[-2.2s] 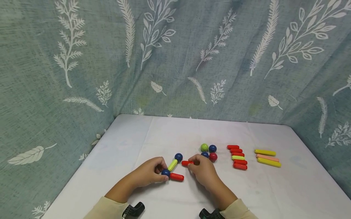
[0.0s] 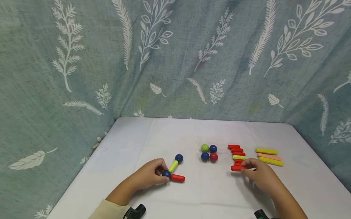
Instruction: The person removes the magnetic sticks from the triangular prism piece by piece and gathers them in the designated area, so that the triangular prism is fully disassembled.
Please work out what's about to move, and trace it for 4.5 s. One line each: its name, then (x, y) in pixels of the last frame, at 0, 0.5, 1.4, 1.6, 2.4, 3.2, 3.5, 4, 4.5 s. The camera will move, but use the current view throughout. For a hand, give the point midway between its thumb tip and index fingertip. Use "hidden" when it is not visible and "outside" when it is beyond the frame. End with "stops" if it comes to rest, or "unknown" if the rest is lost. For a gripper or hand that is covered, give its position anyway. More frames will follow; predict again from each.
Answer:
right hand: (234, 168) (237, 172) (230, 167) (221, 168) (188, 179) (172, 181) (172, 174) (172, 175) (173, 179)

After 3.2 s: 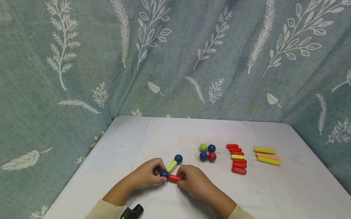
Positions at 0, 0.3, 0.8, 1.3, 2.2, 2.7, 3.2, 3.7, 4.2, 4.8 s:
short red magnetic stick: (175, 178) (175, 174) (175, 175) (176, 178) (188, 157) (217, 139) (233, 139) (233, 143) stops
short yellow-green magnetic stick: (172, 166) (172, 166) (172, 166) (172, 166) (172, 166) (175, 170) (177, 173) stops
dark blue magnetic ball: (178, 159) (178, 159) (178, 159) (178, 159) (178, 159) (185, 167) (188, 172) stops
right hand: (170, 181) (170, 174) (170, 175) (171, 178) (185, 158) (212, 140) (228, 139) (231, 143) (229, 142) (204, 149)

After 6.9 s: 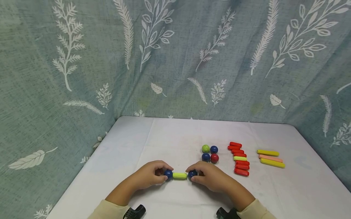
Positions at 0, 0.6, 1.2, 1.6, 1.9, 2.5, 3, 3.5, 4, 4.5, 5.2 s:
dark blue magnetic ball: (192, 175) (196, 171) (205, 165) (205, 165) stops
right hand: (182, 176) (186, 172) (195, 165) (196, 165) (196, 166) (191, 166) (177, 175) (173, 174) (173, 175) stops

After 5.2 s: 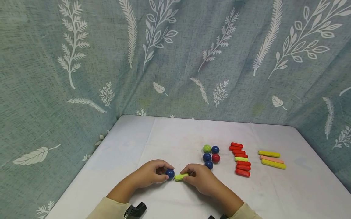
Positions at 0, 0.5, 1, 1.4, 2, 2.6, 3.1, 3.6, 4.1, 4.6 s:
short yellow-green magnetic stick: (182, 176) (185, 170) (210, 149) (224, 141) (237, 139) stops
dark blue magnetic ball: (170, 173) (171, 174) (170, 174) (170, 173) (170, 174) (170, 174) (171, 173) (176, 165) (206, 157) (217, 159)
left hand: (165, 173) (165, 173) (166, 173) (165, 173) (165, 173) (165, 173) (166, 173) (172, 164) (199, 156) (212, 159)
right hand: (175, 176) (180, 169) (205, 148) (218, 140) (231, 138) (232, 140) (232, 139) (238, 151) (239, 154) (238, 155)

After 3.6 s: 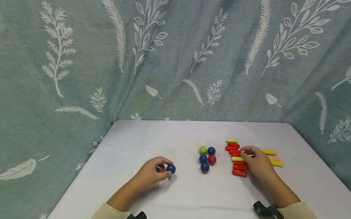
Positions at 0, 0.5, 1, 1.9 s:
dark blue magnetic ball: (171, 169) (201, 159) (213, 161) hidden
left hand: (167, 168) (194, 159) (207, 161) unknown

